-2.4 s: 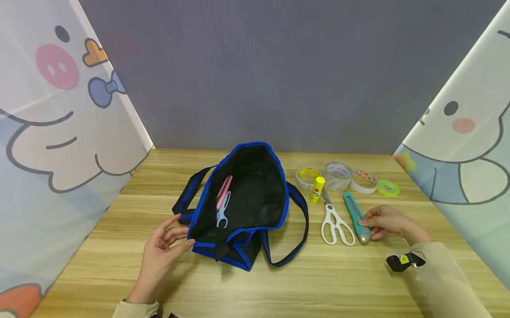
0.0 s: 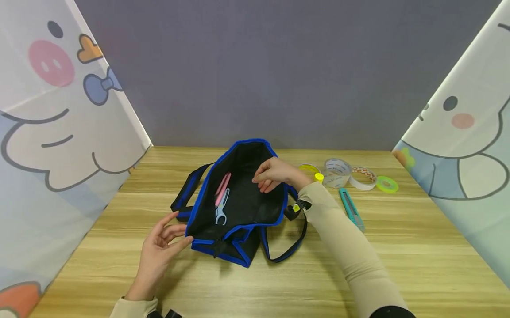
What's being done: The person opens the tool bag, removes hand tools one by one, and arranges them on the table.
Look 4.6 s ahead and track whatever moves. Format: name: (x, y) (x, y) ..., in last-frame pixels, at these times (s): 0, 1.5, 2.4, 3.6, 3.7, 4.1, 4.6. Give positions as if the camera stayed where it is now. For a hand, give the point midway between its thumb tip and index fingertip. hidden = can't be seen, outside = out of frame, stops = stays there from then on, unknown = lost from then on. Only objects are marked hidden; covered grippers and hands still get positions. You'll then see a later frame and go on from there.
pink utility knife: (222, 188) (223, 190) (238, 187) (291, 202) (296, 205) (318, 217) (358, 217)
right hand: (252, 182) (221, 194) (238, 188) (292, 201) (298, 205) (321, 216) (364, 218)

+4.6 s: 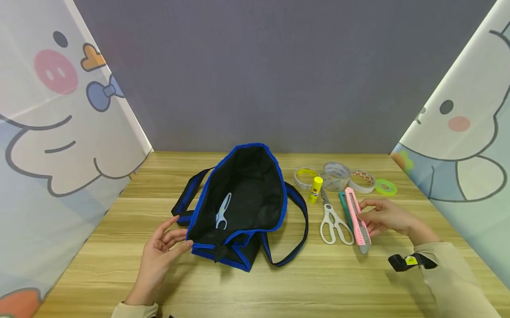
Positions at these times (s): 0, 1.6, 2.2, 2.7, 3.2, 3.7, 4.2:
right hand: (363, 220) (372, 214) (351, 189) (278, 187) (234, 194) (228, 198) (228, 197)

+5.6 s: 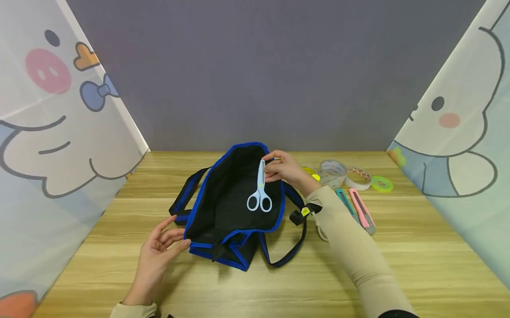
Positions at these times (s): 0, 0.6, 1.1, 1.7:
light blue scissors: (261, 189) (308, 197) (339, 201) hidden
right hand: (263, 166) (309, 172) (342, 175) unknown

